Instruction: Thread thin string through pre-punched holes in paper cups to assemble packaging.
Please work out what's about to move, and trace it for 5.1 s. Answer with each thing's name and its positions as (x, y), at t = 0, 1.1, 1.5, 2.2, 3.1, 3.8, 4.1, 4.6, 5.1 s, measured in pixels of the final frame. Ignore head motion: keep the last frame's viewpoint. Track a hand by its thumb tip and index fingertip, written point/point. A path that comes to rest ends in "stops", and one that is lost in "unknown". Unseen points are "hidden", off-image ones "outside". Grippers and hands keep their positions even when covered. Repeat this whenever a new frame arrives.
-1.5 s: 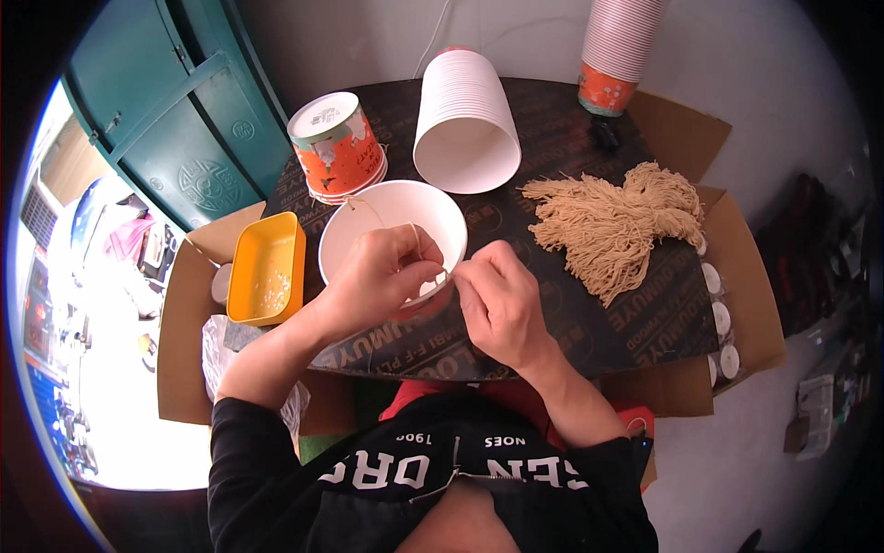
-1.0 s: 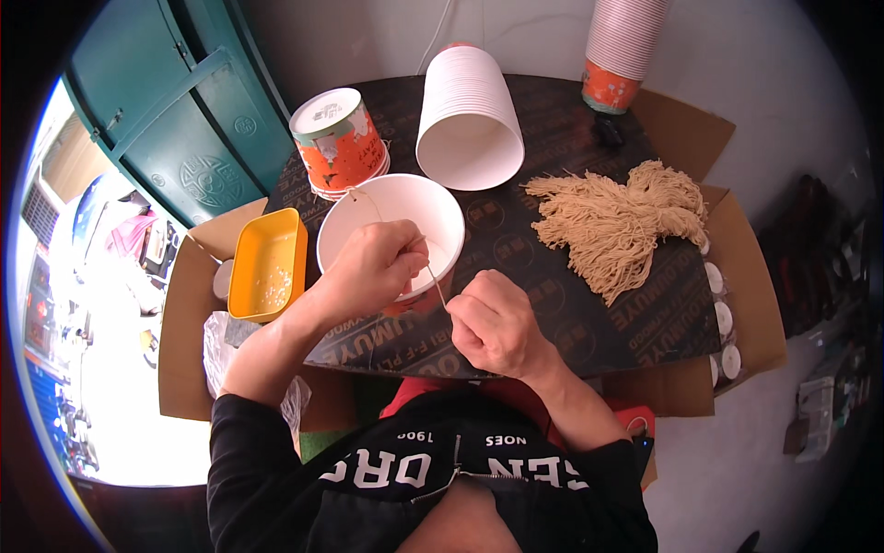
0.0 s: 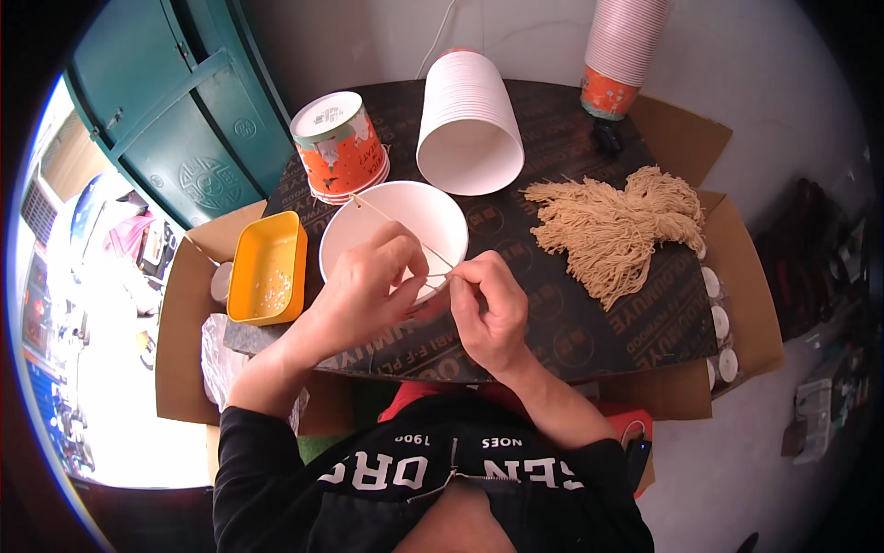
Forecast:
orange and white paper cup: (395, 245) (404, 244) (404, 244) (407, 242) (244, 172) (316, 86) (325, 108) (336, 140) (339, 142)
thin tan string: (427, 249) (430, 263) (433, 263) (457, 234) hidden hidden hidden hidden hidden
left hand: (417, 281)/(415, 274) (423, 289)/(427, 282) (430, 299)/(425, 292) (407, 304)/(409, 302) (196, 125)/(196, 118) (360, 108)/(357, 105) (367, 133)/(362, 134) (409, 168)/(396, 157) (422, 167)/(417, 167)
right hand: (454, 279)/(454, 278) (448, 292)/(450, 295) (469, 273)/(470, 282) (497, 251)/(494, 266) (587, 300)/(576, 291) (585, 309)/(569, 311) (588, 306)/(570, 310) (529, 225)/(535, 213) (519, 162)/(527, 161)

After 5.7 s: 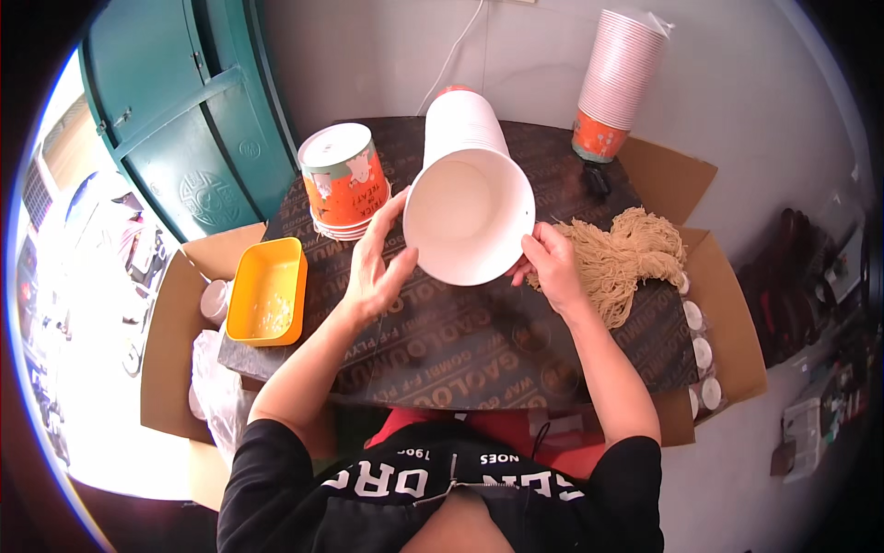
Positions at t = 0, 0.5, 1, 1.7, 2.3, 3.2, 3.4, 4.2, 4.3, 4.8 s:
orange and white paper cup: (468, 216) (439, 279) (443, 288) (445, 289) (445, 289) (445, 289) (445, 289) (438, 291) (436, 292) (417, 288)
thin tan string: hidden hidden hidden hidden (556, 332) (551, 332) (551, 331) (545, 324) (543, 324) (534, 326)
left hand: (414, 256)/(405, 194) (384, 288)/(384, 211) (370, 253)/(387, 220) (317, 290)/(330, 269) (336, 317)/(345, 299) (405, 325)/(423, 314) (412, 322)/(430, 313) (472, 328)/(474, 326) (470, 327)/(470, 326) (441, 313)/(439, 320)
right hand: (521, 236)/(517, 247) (482, 340)/(469, 345) (467, 373)/(457, 372) (604, 322)/(604, 313) (562, 335)/(563, 333) (501, 346)/(507, 352) (501, 347)/(506, 353) (490, 339)/(498, 343) (487, 338)/(496, 341) (470, 344)/(472, 338)

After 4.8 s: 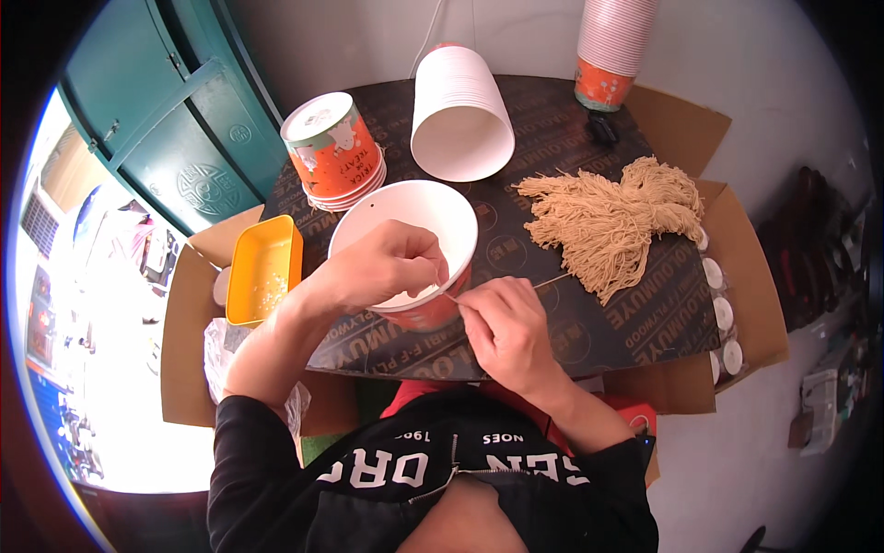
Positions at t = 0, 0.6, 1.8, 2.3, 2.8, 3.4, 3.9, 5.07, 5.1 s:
orange and white paper cup: (405, 253) (385, 253) (400, 249) (402, 248) (402, 249) (399, 248) (404, 243) (412, 242) (412, 242)
thin tan string: (535, 286) (517, 286) (454, 254) (458, 248) (452, 254) (459, 253) (450, 256) (457, 275) (457, 274)
left hand: (430, 277)/(430, 285) (424, 275)/(420, 284) (449, 267)/(445, 276) (447, 265)/(447, 266) (438, 269)/(438, 264) (445, 278)/(441, 270) (440, 276)/(434, 259) (424, 256)/(421, 261) (425, 255)/(421, 260)
right hand: (466, 309)/(466, 303) (445, 306)/(443, 290) (465, 254)/(447, 251) (462, 273)/(461, 260) (462, 273)/(465, 270) (471, 264)/(467, 256) (464, 261)/(453, 244) (462, 303)/(463, 298) (462, 304)/(462, 298)

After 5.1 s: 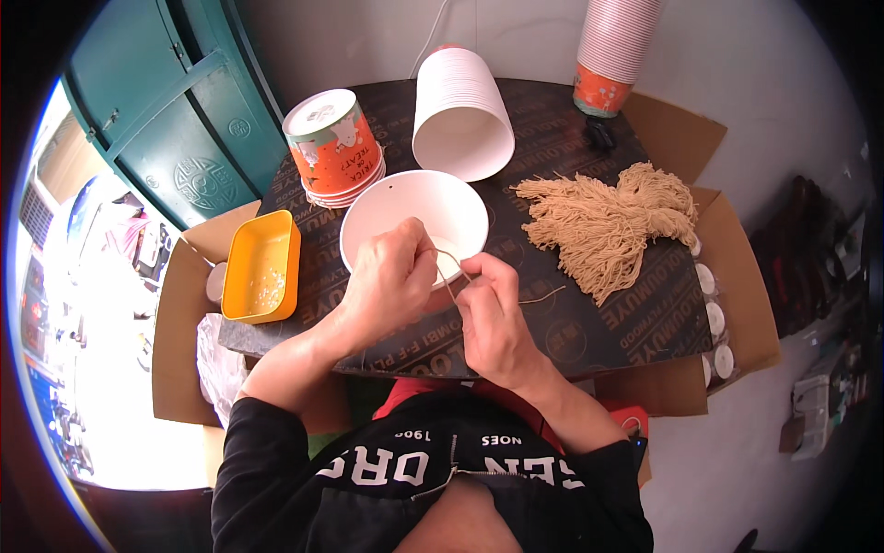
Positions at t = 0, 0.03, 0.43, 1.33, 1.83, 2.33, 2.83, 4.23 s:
orange and white paper cup: (414, 239) (415, 239) (417, 236) (419, 231) (420, 234) (418, 236) (428, 250) (397, 232)
thin tan string: (459, 272) (459, 272) (457, 284) (464, 281) (472, 295) (467, 309) (521, 246) (462, 228)
left hand: (427, 253)/(423, 258) (428, 252)/(424, 257) (427, 266)/(429, 257) (453, 285)/(446, 276) (434, 268)/(429, 266) (430, 261)/(424, 260) (375, 266)/(409, 259) (481, 329)/(469, 335)
right hand: (463, 300)/(464, 295) (463, 301)/(464, 296) (464, 293)/(466, 291) (469, 272)/(451, 286) (476, 306)/(483, 303) (490, 325)/(490, 335) (557, 240)/(547, 250) (514, 268)/(504, 253)

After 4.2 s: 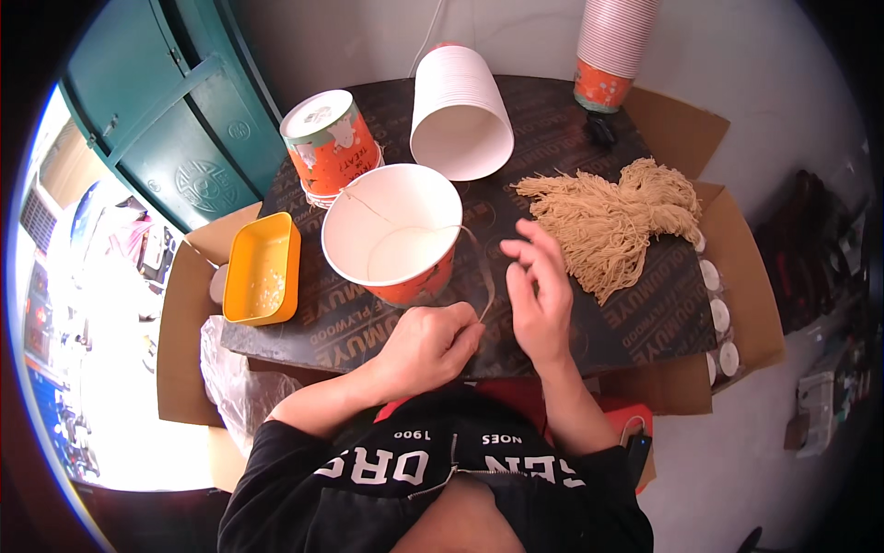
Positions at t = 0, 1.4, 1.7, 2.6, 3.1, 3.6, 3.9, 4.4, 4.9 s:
thin tan string: (460, 228) (439, 230) (448, 230) (458, 230) (389, 214) (428, 216) (429, 217) (434, 218) (428, 235)
left hand: (479, 330)/(468, 336) (416, 253)/(427, 241) (430, 259)/(441, 248) (439, 249)/(439, 258) (450, 257)/(451, 256) (456, 257)/(453, 257) (453, 258)/(446, 258) (446, 267)/(443, 253) (453, 265)/(450, 257)
right hand: (513, 268)/(502, 253) (458, 267)/(466, 274) (453, 264)/(460, 269) (480, 252)/(476, 243) (431, 234)/(410, 217) (468, 255)/(469, 247) (470, 260)/(475, 260) (473, 253)/(462, 239) (467, 260)/(457, 251)

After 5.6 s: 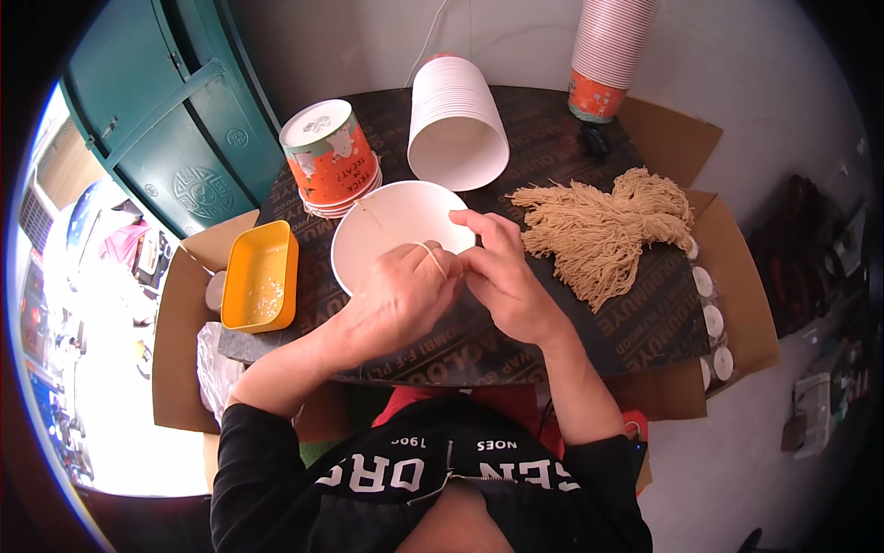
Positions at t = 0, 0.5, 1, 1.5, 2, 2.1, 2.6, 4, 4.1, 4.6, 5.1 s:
thin tan string: (430, 253) (426, 256) (424, 246) (430, 252) (426, 249) (425, 249) (426, 253) (437, 279) (438, 281) (439, 291) (442, 292)
left hand: (449, 281)/(451, 275) (442, 286)/(444, 279) (436, 277)/(436, 276) (439, 281)/(439, 275) (434, 280)/(430, 274) (434, 281)/(430, 274) (443, 289)/(435, 281) (430, 268)/(424, 272) (429, 268)/(423, 274) (441, 273)/(438, 272) (437, 293)/(432, 289)
right hand: (466, 276)/(456, 270) (463, 294)/(463, 286) (473, 293)/(477, 289) (477, 278)/(469, 262) (463, 287)/(459, 278) (461, 288)/(458, 281) (463, 272)/(466, 273) (467, 311)/(469, 316) (464, 314)/(468, 319) (470, 295)/(474, 288) (466, 295)/(470, 290)

